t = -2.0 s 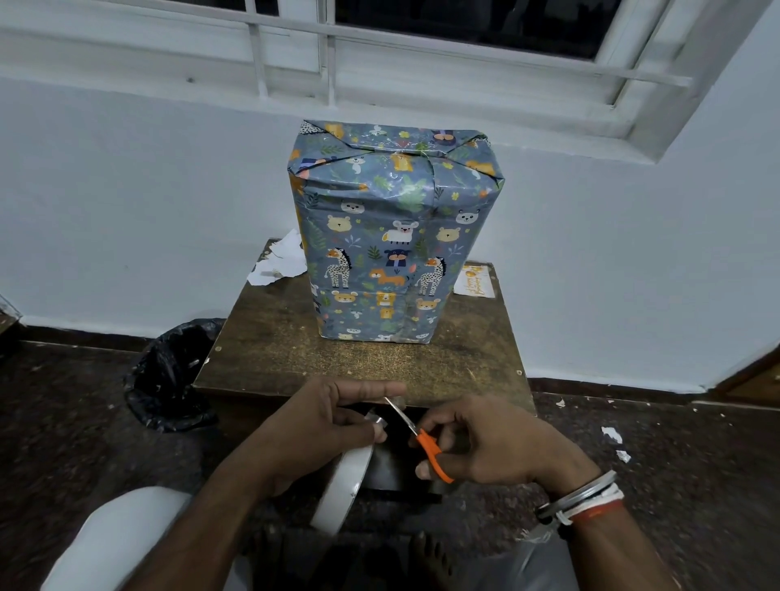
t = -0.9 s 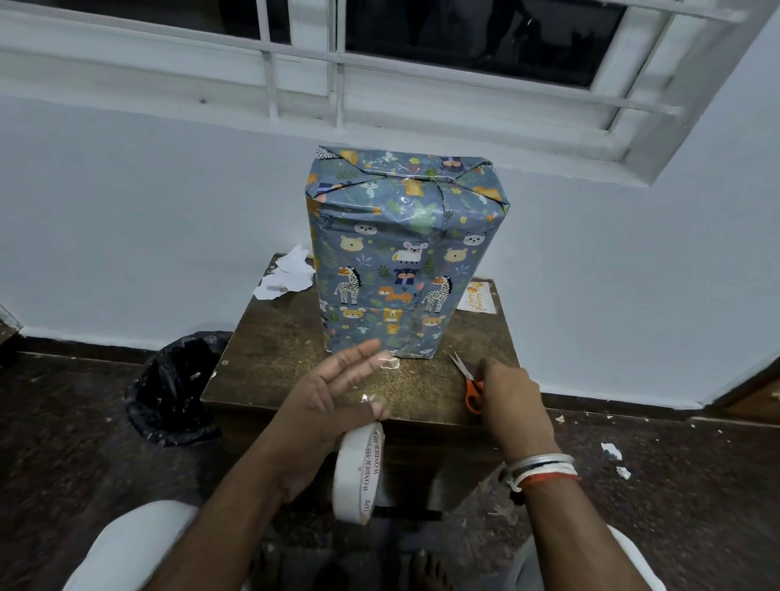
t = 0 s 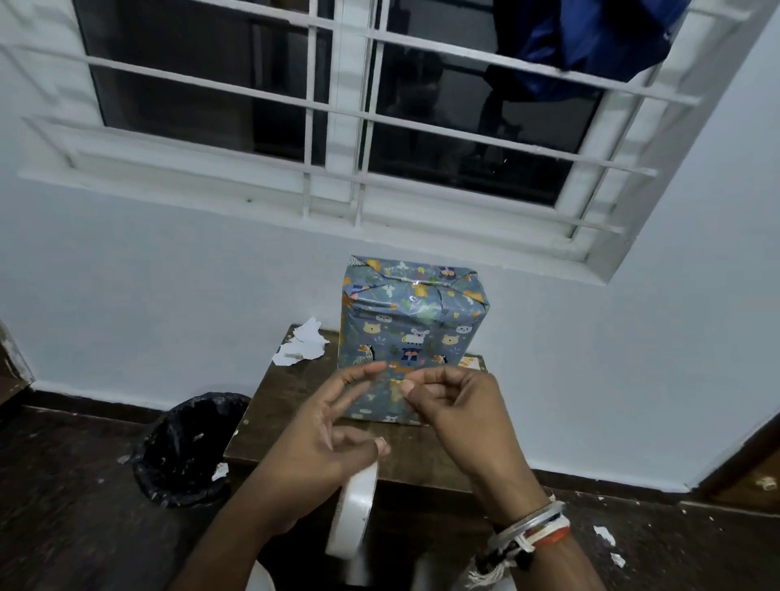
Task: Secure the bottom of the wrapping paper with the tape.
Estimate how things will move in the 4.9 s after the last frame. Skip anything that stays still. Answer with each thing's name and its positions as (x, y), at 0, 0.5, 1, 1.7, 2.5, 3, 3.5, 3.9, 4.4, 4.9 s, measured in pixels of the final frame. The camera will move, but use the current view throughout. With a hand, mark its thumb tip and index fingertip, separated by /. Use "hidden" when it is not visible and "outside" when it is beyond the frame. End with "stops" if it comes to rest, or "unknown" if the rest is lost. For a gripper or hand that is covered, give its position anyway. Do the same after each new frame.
roll of clear tape: (353, 509) (343, 393) (342, 398) (344, 398) (366, 444) (369, 460) (384, 511) (388, 508) (379, 513) (377, 506)
left hand: (383, 439)/(379, 362) (377, 339)/(368, 256) (373, 344)/(354, 263) (375, 343)/(356, 267) (374, 381)/(347, 354) (383, 401)/(349, 380) (407, 463)/(392, 435) (415, 458)/(403, 414) (409, 467)/(403, 418) (408, 454)/(411, 406)
right hand: (406, 377)/(408, 378) (384, 272)/(383, 274) (375, 291)/(377, 299) (358, 282)/(403, 287) (389, 294)/(398, 304) (371, 393)/(370, 384) (400, 429)/(398, 433) (422, 424)/(421, 432) (432, 417)/(448, 415) (464, 449)/(468, 440)

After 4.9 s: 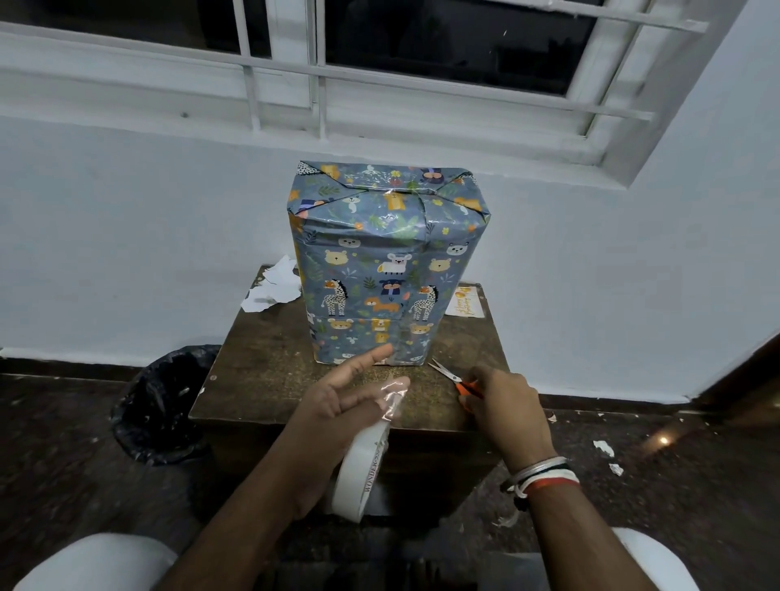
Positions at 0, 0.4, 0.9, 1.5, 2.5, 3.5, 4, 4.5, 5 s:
roll of clear tape: (361, 470) (352, 475) (350, 475) (356, 484) (349, 489) (346, 479) (358, 491) (372, 476) (409, 388)
orange-handled scissors: (458, 384) (461, 402) (443, 449) (433, 452) (433, 456) (458, 399) (466, 411) stops
left hand: (395, 407)/(396, 351) (387, 415)/(402, 374) (385, 421)/(401, 382) (394, 434)/(411, 392) (386, 440)/(409, 386) (380, 424)/(380, 343) (395, 422)/(382, 317) (416, 387)/(391, 244) (457, 309)/(432, 124)
right hand: (464, 389)/(468, 379) (469, 412)/(483, 406) (439, 464)/(441, 482) (429, 471)/(423, 479) (435, 474)/(422, 467) (469, 394)/(475, 383) (419, 344)/(414, 341) (408, 299)/(415, 285) (476, 182)/(530, 139)

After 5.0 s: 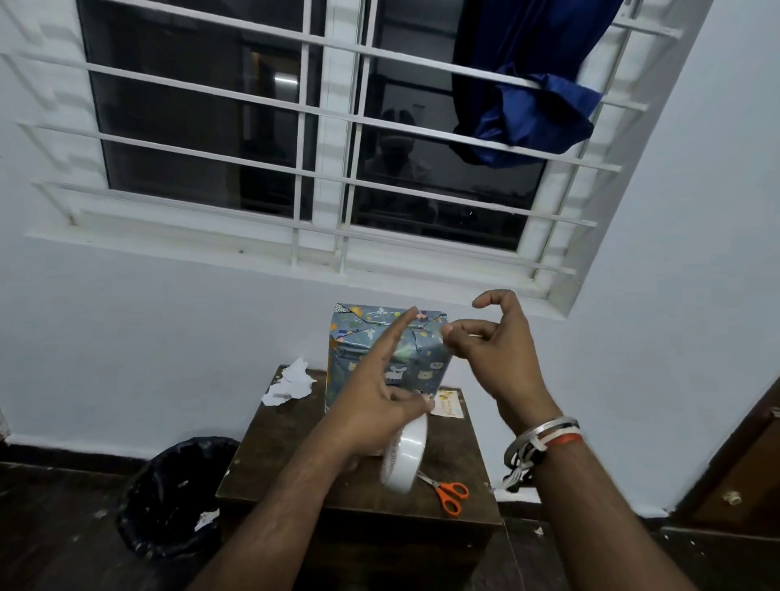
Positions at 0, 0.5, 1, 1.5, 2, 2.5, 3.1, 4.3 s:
roll of clear tape: (405, 452) (405, 439) (410, 444) (407, 441) (415, 430) (403, 469) (367, 551) (371, 543)
left hand: (434, 405)/(420, 306) (438, 397)/(420, 308) (443, 401)/(420, 321) (437, 400)/(417, 319) (440, 388)/(419, 311) (422, 418)/(406, 357) (390, 498)/(386, 444) (396, 496)/(385, 443)
right hand: (445, 329)/(473, 309) (441, 326)/(461, 299) (440, 333)/(460, 302) (433, 333)/(459, 305) (443, 321)/(450, 332) (447, 349)/(448, 346) (388, 479)/(387, 486) (422, 455)/(431, 455)

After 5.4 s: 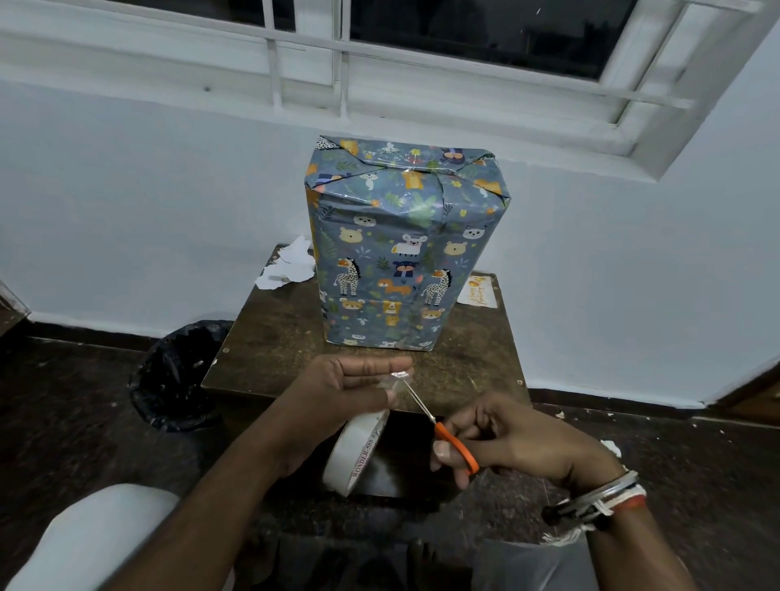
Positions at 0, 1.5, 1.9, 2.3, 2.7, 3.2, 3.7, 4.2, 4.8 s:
roll of clear tape: (356, 452) (360, 466) (357, 460) (355, 456) (358, 463) (358, 442) (356, 442) (356, 447) (335, 451)
orange-handled scissors: (442, 433) (438, 435) (436, 433) (442, 423) (436, 431) (482, 385) (484, 389) (487, 396) (487, 396)
left hand: (393, 400)/(410, 366) (396, 412)/(414, 372) (391, 406)/(403, 364) (390, 407)/(402, 375) (395, 413)/(414, 371) (388, 392)/(396, 339) (389, 392)/(389, 328) (390, 399)/(390, 325) (377, 386)/(366, 312)
right hand: (436, 451)/(435, 462) (434, 453)/(429, 459) (430, 453)/(428, 461) (431, 444)/(434, 455) (427, 455)/(423, 455) (476, 408)/(498, 401) (432, 351)/(432, 348) (394, 349)/(396, 341) (405, 309)/(432, 290)

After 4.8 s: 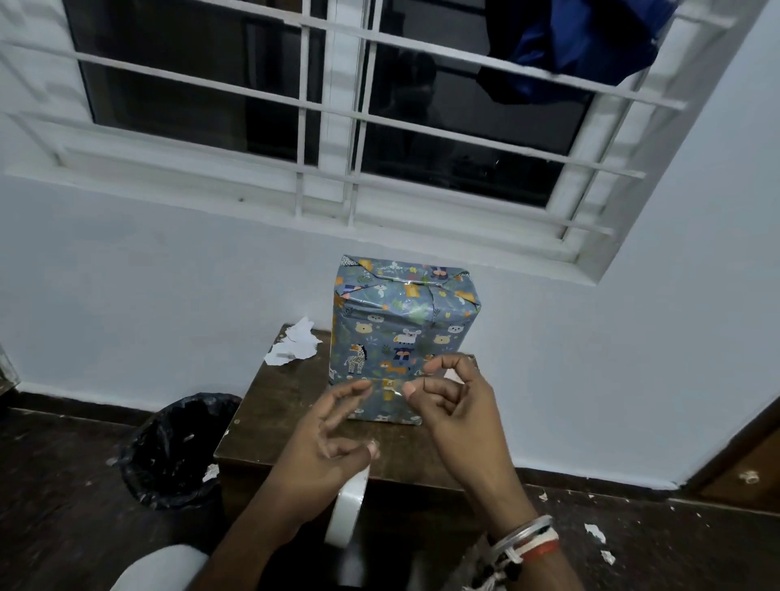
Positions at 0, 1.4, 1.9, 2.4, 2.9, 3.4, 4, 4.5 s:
gift box in blue animal-print paper: (399, 334) (399, 334) (399, 334) (396, 332) (383, 403) (398, 374) (396, 363) (372, 395)
roll of clear tape: (349, 504) (368, 392) (367, 389) (311, 431) (300, 478) (314, 461) (308, 464) (272, 478)
left hand: (381, 449)/(376, 387) (408, 345)/(399, 269) (407, 345)/(398, 273) (341, 377)/(306, 317) (324, 427)/(303, 376) (345, 418)/(321, 362) (322, 405)/(321, 340) (299, 425)/(309, 381)
right hand: (406, 385)/(426, 371) (412, 281)/(414, 235) (412, 265)/(412, 250) (439, 304)/(449, 285) (452, 385)/(448, 398) (464, 360)/(460, 369) (351, 386)/(369, 330) (445, 370)/(474, 361)

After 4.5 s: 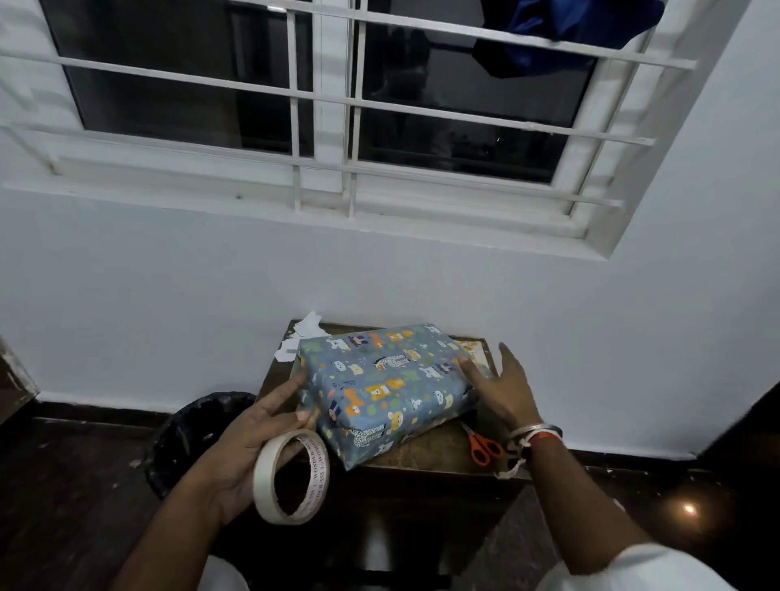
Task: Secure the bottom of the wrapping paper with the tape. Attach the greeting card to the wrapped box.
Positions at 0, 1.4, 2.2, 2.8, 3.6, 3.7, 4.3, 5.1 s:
gift box in blue animal-print paper: (385, 388) (398, 397) stops
roll of clear tape: (291, 476) (312, 463) (369, 392) (379, 403) (370, 410) (370, 414) (360, 418) (361, 422)
orange-handled scissors: (480, 446) (524, 390) hidden hidden hidden (505, 419) stops
white and gold greeting card: (474, 353) (474, 353) (474, 353) (467, 345) (450, 325) (433, 353) (396, 366) (395, 370)
left hand: (314, 423)/(321, 377) (319, 409)/(312, 366) (382, 345)/(365, 314) (386, 357)/(378, 325) (379, 362)/(371, 326) (379, 363)/(372, 328) (372, 367)/(368, 330) (377, 371)/(370, 333)
right hand: (457, 358)/(485, 347) (508, 398)/(501, 409) (483, 365)/(492, 361) (466, 355)/(485, 351) (455, 349)/(458, 336) (432, 369)/(436, 358) (397, 384)/(386, 376) (398, 381)/(391, 381)

